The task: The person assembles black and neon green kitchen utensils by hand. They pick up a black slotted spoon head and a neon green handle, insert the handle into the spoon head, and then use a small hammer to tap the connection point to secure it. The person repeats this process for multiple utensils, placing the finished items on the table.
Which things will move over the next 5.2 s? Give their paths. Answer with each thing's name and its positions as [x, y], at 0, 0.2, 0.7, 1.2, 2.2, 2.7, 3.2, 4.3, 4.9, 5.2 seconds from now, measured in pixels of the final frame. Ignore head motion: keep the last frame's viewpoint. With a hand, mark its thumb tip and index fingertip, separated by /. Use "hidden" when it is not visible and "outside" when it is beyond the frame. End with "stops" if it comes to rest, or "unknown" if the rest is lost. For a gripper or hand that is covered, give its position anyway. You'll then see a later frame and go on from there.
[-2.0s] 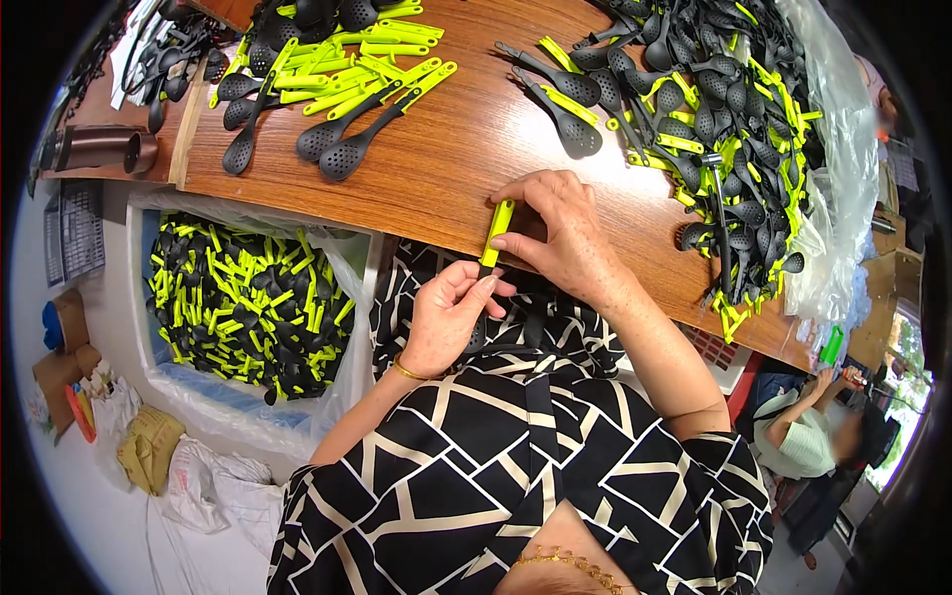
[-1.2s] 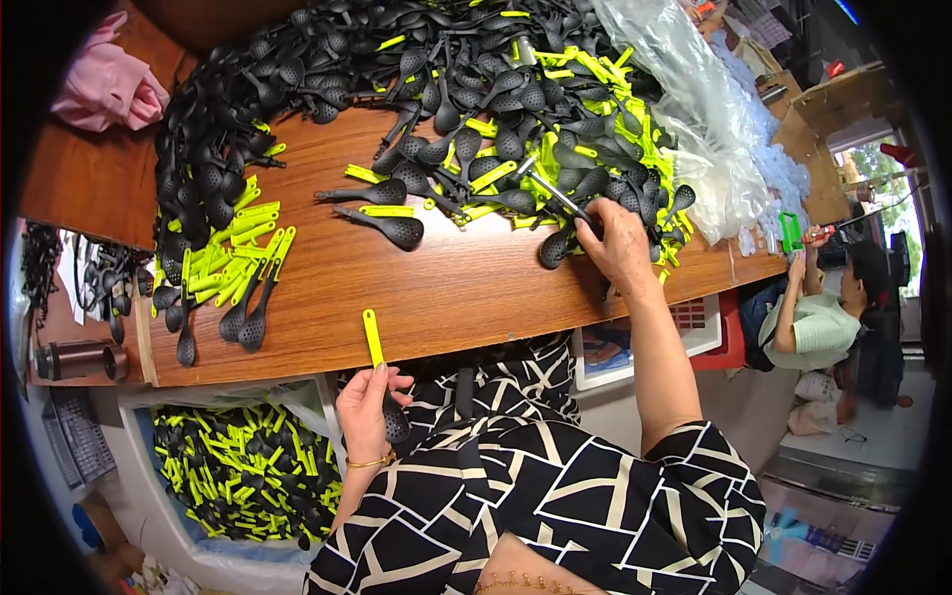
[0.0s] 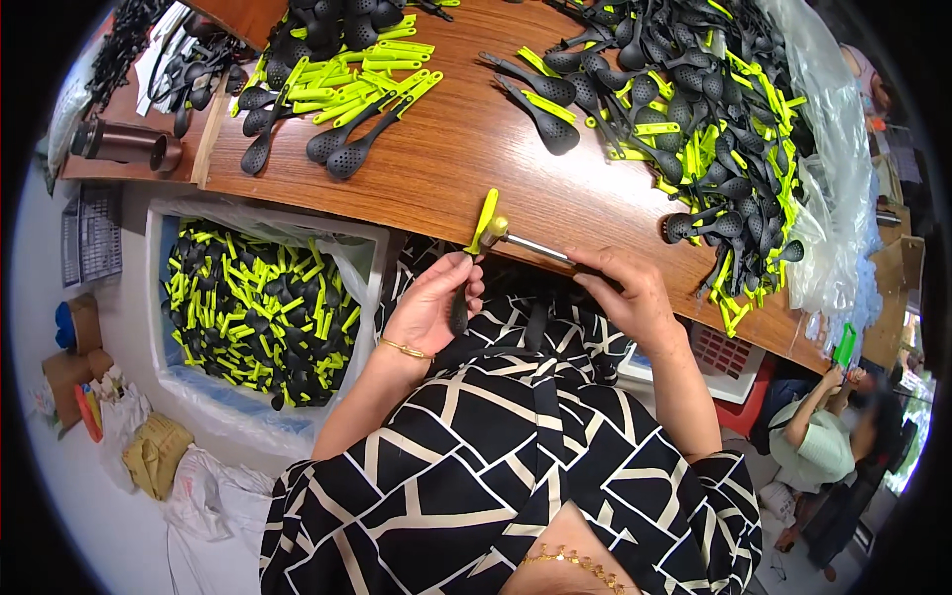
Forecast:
small hammer with black grip: [550, 253] [557, 249] [553, 245] [714, 160] [719, 175] stops
black slotted spoon head: [543, 122] [543, 122] [543, 122] [543, 122] [497, 187] [517, 200] [517, 213] [470, 302] [475, 299] [471, 307]
neon green handle half: [550, 107] [550, 107] [550, 107] [550, 107] [543, 105] [559, 146] [552, 171] [498, 230] [506, 220] [502, 228]
neon green handle half: hidden hidden hidden hidden hidden hidden hidden [654, 100] [667, 109] [630, 142]
left hand: [468, 263]/[478, 259] [484, 262]/[479, 265] [484, 254]/[484, 260] [284, 306]/[269, 302] [503, 164]/[510, 146] [525, 191]/[532, 179] [524, 217]/[534, 198] [484, 268]/[488, 268] stops
right hand: [581, 278]/[570, 250] [586, 277]/[578, 248] [585, 272]/[569, 240] [695, 205]/[711, 176] [568, 114]/[563, 103] [538, 157]/[538, 144] [531, 193]/[540, 159] [663, 102]/[659, 95] [678, 98]/[676, 87] [627, 132]/[628, 119]

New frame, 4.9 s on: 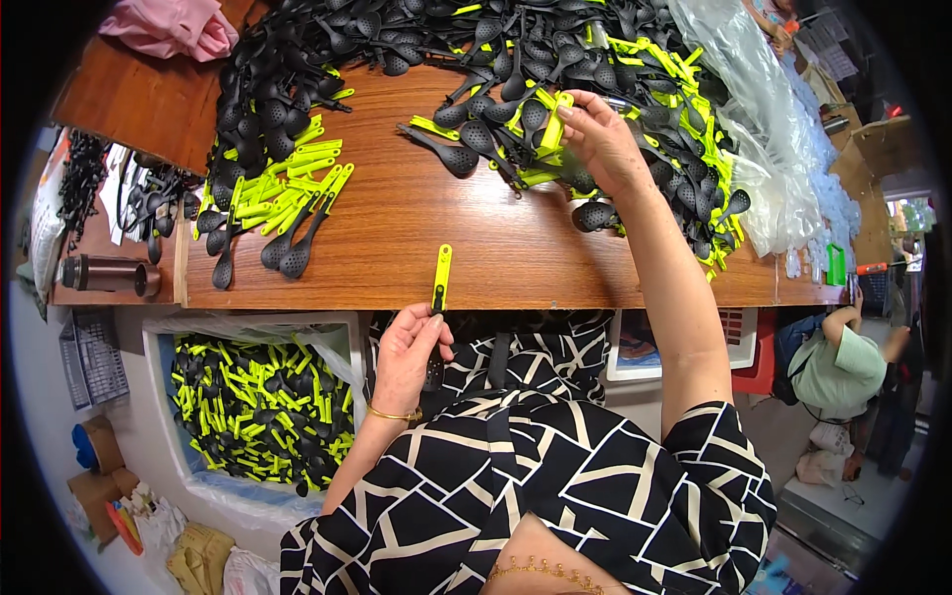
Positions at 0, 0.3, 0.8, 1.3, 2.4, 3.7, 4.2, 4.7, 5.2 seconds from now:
small hammer with black grip: [619, 164] [619, 164] [619, 164] [619, 164] [619, 164] [512, 296] [488, 302] [508, 283] [591, 195]
black slotted spoon head: [434, 354] [434, 360] [449, 351] [453, 363] [435, 365] [438, 344] [432, 337] [429, 332] hidden
neon green handle half: [442, 277] [441, 284] [447, 282] [451, 295] hidden hidden hidden hidden hidden
neon green handle half: [556, 122] [530, 168] [484, 251] [458, 287] [439, 285] [437, 278] [433, 272] [429, 272] hidden
left hand: [438, 318]/[443, 313] [438, 323]/[444, 319] [446, 321]/[452, 317] [450, 325]/[452, 316] [437, 314]/[447, 320] [430, 312]/[451, 311] [436, 312]/[438, 304] [435, 313]/[439, 304] [291, 392]/[264, 393]
right hand: [560, 108]/[559, 97] [522, 160]/[523, 147] [484, 247]/[477, 229] [459, 290]/[455, 269] [595, 190]/[612, 173] [555, 308]/[541, 284] [536, 313]/[522, 295] [552, 297]/[538, 277] [557, 226]/[549, 204]

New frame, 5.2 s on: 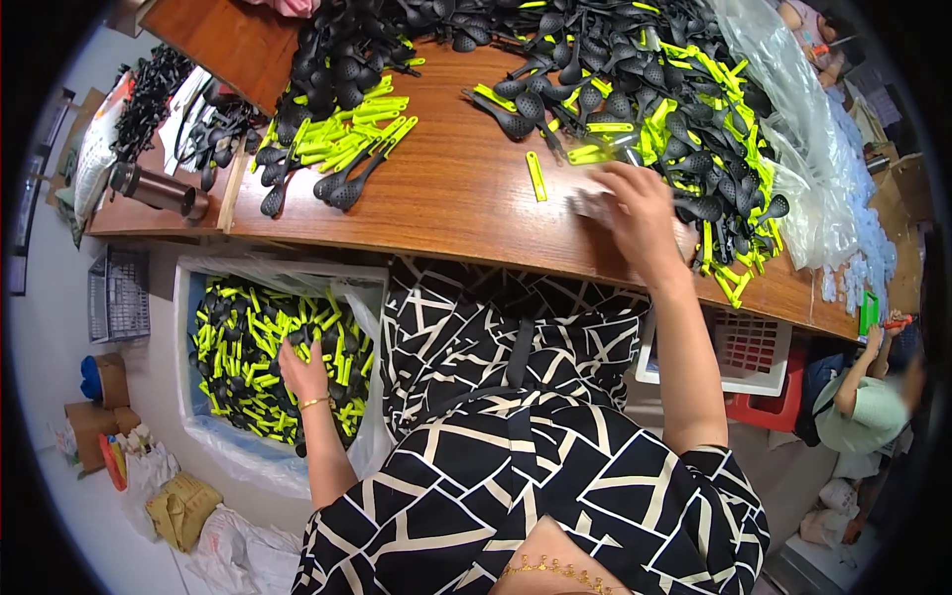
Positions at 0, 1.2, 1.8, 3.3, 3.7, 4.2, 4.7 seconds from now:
small hammer with black grip: [637, 167] hidden hidden [649, 208] stops
black slotted spoon head: hidden hidden hidden hidden hidden [531, 161] [538, 187]
neon green handle half: hidden [557, 117] [572, 103] [572, 222] [578, 215] [594, 207] [580, 186]
heap of black spoon heads: [521, 27] [450, 3] [436, 11] [522, 61] [544, 59] stops
left hand: [314, 343]/[286, 339] [479, 42]/[459, 24] [334, 50]/[313, 38] [516, 162]/[527, 146] [527, 145]/[537, 139] [517, 168]/[526, 144] [498, 151]/[511, 132]
right hand: [603, 197]/[597, 174] [567, 123]/[568, 117] [576, 111]/[581, 106] [585, 230]/[585, 213] [590, 225]/[590, 210] [603, 219]/[604, 206] [591, 197]/[590, 185]

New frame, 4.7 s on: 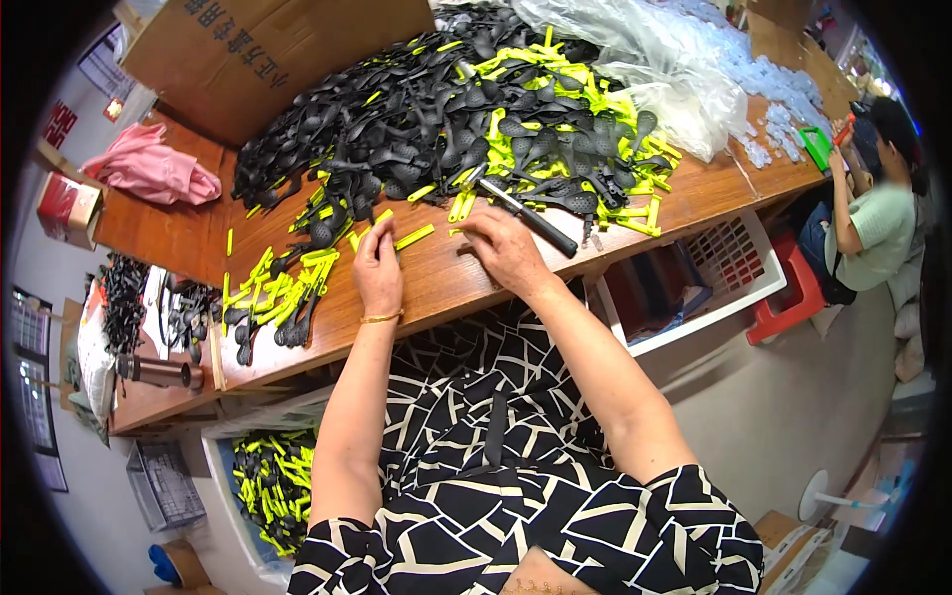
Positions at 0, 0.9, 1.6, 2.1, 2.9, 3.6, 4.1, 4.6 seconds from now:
neon green handle half: [414, 237] [414, 237] [414, 237] [414, 237] [414, 237] [414, 237] [417, 237] [399, 294]
black slotted spoon head: [426, 248] [446, 289] [437, 333] [396, 274] [391, 347] [439, 347] [422, 357] [418, 359]
neon green handle half: [458, 228] [495, 264] [461, 323] [440, 303] [420, 321] [431, 305] [426, 311] [407, 308]
left hand: [390, 236]/[392, 217] [455, 287]/[457, 267] [444, 340]/[448, 324] [436, 330]/[434, 304] [356, 318]/[417, 333] [435, 337]/[451, 333] [422, 345]/[424, 328] [411, 322]/[415, 308]
right hand: [471, 230]/[466, 222] [500, 267]/[500, 256] [467, 326]/[468, 315] [444, 307]/[444, 306] [427, 317]/[422, 308] [429, 327]/[402, 289] [430, 242]/[420, 230] [404, 297]/[391, 272]

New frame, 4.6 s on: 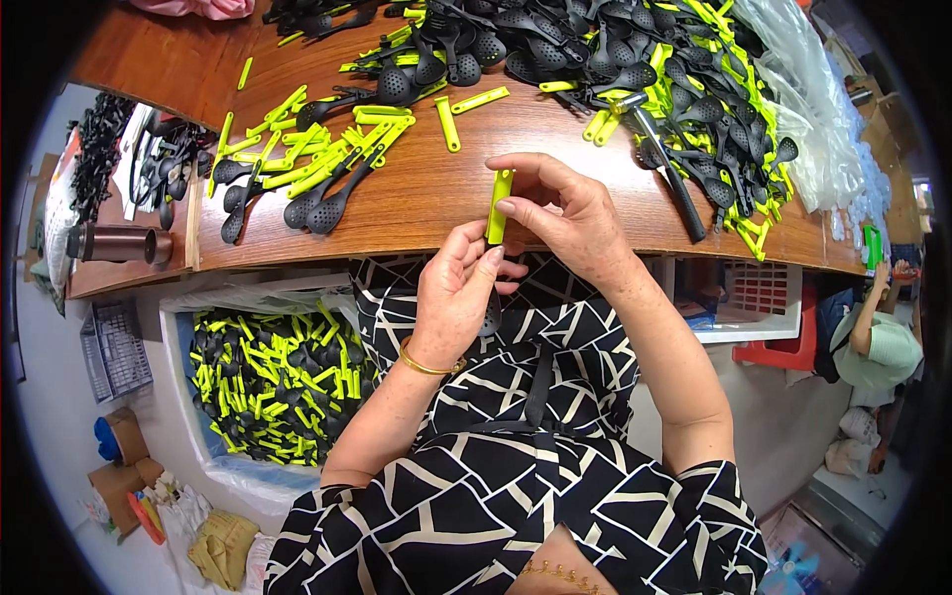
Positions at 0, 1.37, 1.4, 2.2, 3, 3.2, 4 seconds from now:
small hammer with black grip: [665, 164] [665, 164] [665, 164] [555, 241] [595, 172] stops
neon green handle half: [500, 205] [487, 224] [487, 222] [470, 216] [318, 284] hidden hidden
black slotted spoon head: [489, 295] [487, 303] [488, 306] [476, 306] [353, 336] hidden hidden
neon green handle half: [448, 123] [448, 123] [448, 123] [448, 123] [448, 123] [448, 123] [479, 152]
left hand: [498, 246]/[500, 225] [489, 252]/[508, 269] [489, 254]/[507, 270] [479, 258]/[495, 257] [345, 314]/[348, 299] [287, 337]/[271, 324] [475, 163]/[463, 148]
right hand: [503, 211]/[495, 171] [489, 233]/[488, 184] [487, 235]/[487, 183] [608, 260]/[582, 235] [631, 174]/[627, 161] [524, 106]/[508, 88] [606, 132]/[616, 117]

